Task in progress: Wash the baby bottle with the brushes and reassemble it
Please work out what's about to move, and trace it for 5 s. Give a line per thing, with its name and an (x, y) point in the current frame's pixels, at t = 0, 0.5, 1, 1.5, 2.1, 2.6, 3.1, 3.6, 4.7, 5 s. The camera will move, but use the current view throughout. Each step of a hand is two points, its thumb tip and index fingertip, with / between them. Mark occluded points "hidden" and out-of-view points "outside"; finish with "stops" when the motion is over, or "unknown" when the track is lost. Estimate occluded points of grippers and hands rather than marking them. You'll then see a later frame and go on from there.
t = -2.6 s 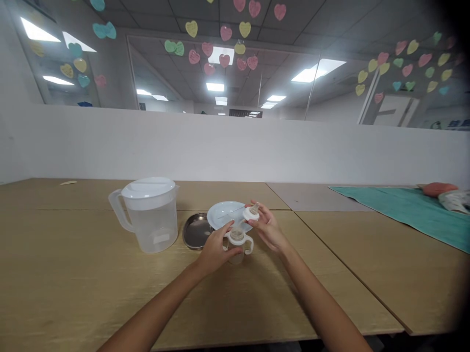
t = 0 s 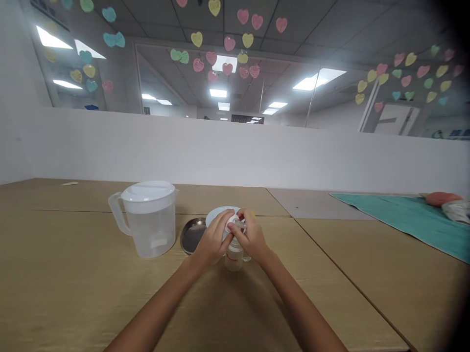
translucent plastic pitcher: (151, 219) (151, 219) (151, 219) (151, 219) (151, 219) (151, 219) (160, 210) (179, 209) (178, 207) (193, 216)
white bottle collar ring: (234, 223) (229, 228) (226, 229) (216, 224) (224, 232) hidden hidden hidden hidden hidden
clear silicone bottle nipple: (239, 225) (238, 227) (237, 228) (249, 215) (244, 226) hidden hidden hidden hidden hidden
left hand: (233, 231)/(235, 213) (236, 233)/(232, 216) (234, 234)/(229, 218) (223, 225)/(215, 216) (220, 225)/(218, 218) (157, 225)/(114, 218) (179, 220)/(137, 210) (184, 228)/(160, 205) (188, 231)/(151, 207) (194, 239)/(168, 214)
right hand: (230, 224)/(233, 216) (230, 223)/(225, 219) (238, 217)/(228, 220) (249, 213)/(247, 218) (244, 223)/(243, 226) (263, 228)/(254, 233) (233, 257)/(240, 230) stops

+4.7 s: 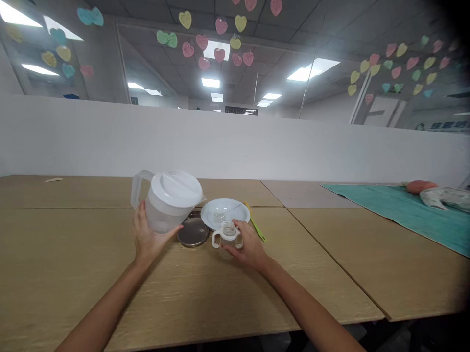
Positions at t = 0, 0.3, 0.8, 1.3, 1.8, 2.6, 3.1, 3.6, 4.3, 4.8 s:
translucent plastic pitcher: (170, 201) (187, 210) (192, 214) (190, 211) (187, 208) (149, 207) stops
left hand: (182, 225)/(142, 201) (188, 233)/(161, 208) (191, 235)/(175, 215) unknown
right hand: (227, 247)/(232, 222) (227, 247)/(233, 220) (226, 247)/(235, 219) (226, 248)/(235, 218) (226, 247)/(234, 218) (226, 247)/(233, 219) (243, 230)/(247, 210) (257, 227)/(259, 220) stops

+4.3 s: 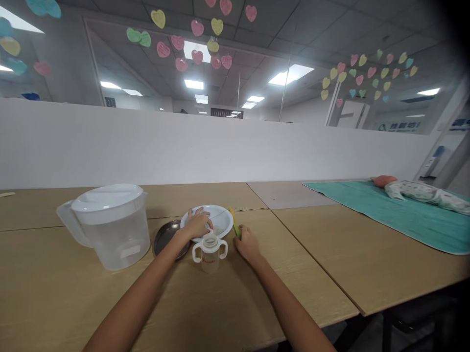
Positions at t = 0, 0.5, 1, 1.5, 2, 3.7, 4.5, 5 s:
white bottle collar ring: (209, 230) (205, 221) (208, 217) (210, 236) stops
yellow sponge brush with green handle: (235, 225) (238, 224) (242, 224) (239, 224) (240, 209) (221, 226) (230, 219) (231, 219)
bottle straw with weighted ball: hidden hidden hidden hidden (206, 216) (207, 205) (207, 215) (209, 215)
left hand: (208, 231)/(211, 230) (201, 222)/(206, 219) (207, 216)/(205, 215) (205, 227)/(209, 223) (211, 213)/(209, 210) (211, 200)/(208, 198) (219, 207)/(214, 204) (220, 209)/(215, 207)
right hand: (239, 238)/(240, 227) (241, 237)/(242, 226) (249, 233)/(245, 234) (247, 234)/(243, 233) (246, 226)/(245, 217) (230, 233)/(228, 228) (240, 226)/(238, 223) (241, 226)/(240, 224)

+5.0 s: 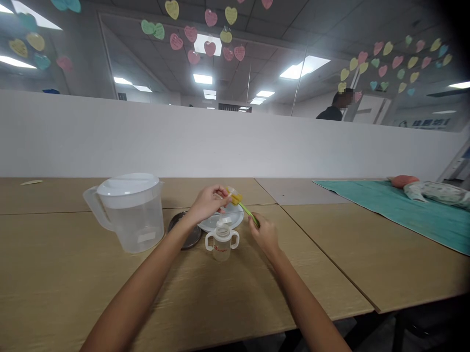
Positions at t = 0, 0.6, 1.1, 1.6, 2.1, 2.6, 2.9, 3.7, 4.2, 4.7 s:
white bottle collar ring: (225, 222) (225, 222) (225, 222) (225, 222) (225, 222) (225, 222) (225, 222) (226, 220) (216, 214) (216, 205)
yellow sponge brush with green handle: (245, 208) (242, 208) (243, 205) (233, 209) (236, 213) (237, 207) (237, 208) (239, 204) (237, 206) (239, 210)
clear plastic bottle cap: hidden hidden (217, 215) (215, 190) (226, 202) (188, 201) (189, 213) stops
left hand: (234, 199)/(227, 197) (194, 218)/(191, 216) (219, 222)/(219, 214) (216, 191)/(217, 183) (224, 199)/(226, 195) (187, 202)/(192, 185) (186, 215)/(195, 195) (225, 225)/(224, 224) (214, 221)/(216, 207) (218, 213)/(218, 197)
right hand: (251, 218)/(250, 216) (251, 219)/(249, 218) (252, 217)/(249, 218) (245, 222)/(240, 222) (246, 224)/(244, 226) (249, 222)/(247, 224) (247, 223)/(246, 225) (249, 219)/(247, 220) (246, 219)/(246, 222) (247, 218)/(248, 224)

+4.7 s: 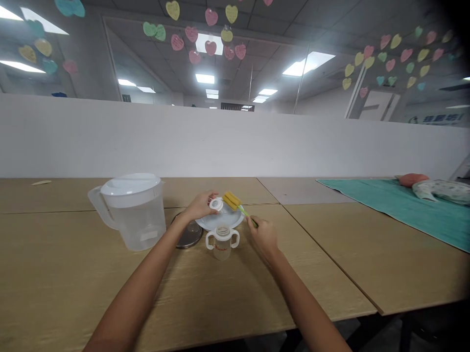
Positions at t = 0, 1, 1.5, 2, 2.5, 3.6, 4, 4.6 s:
white bottle collar ring: (216, 204) (218, 195) (212, 197) (214, 209) (216, 220) (216, 220) (216, 219) (211, 198)
yellow sponge brush with green handle: (240, 209) (237, 210) (242, 209) (243, 207) (237, 209) (236, 210) (236, 210) (232, 216)
clear silicone bottle nipple: hidden hidden hidden (219, 219) (216, 202) hidden hidden (189, 227)
left hand: (219, 213)/(219, 196) (221, 193)/(223, 197) (217, 201)/(215, 197) (219, 223)/(216, 220) (217, 209)/(214, 208) (197, 211)/(197, 209) (217, 225)/(215, 223) (213, 203)/(210, 201)

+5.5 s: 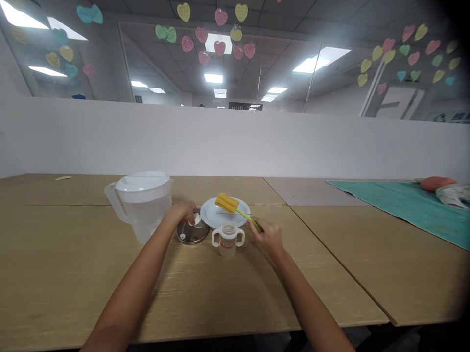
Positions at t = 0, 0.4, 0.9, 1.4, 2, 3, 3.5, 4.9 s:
baby bottle with two handles: (228, 241) (228, 241) (228, 241) (228, 242) (213, 185) (217, 198) (220, 197) (247, 233)
yellow sponge brush with green handle: (239, 212) (237, 213) (238, 213) (254, 191) (231, 165) (229, 198) (228, 197) hidden
left hand: (192, 226)/(194, 221) (196, 225)/(193, 221) (199, 228)/(200, 221) (232, 247)/(238, 230) (219, 194)/(215, 176) (221, 205)/(224, 190) (222, 202)/(229, 188) (256, 241)/(266, 218)
right hand: (250, 222)/(250, 221) (250, 223)/(250, 222) (250, 223)/(250, 222) (261, 201)/(257, 205) (247, 172)/(249, 180) (235, 198)/(246, 203) (230, 197)/(240, 204) unknown

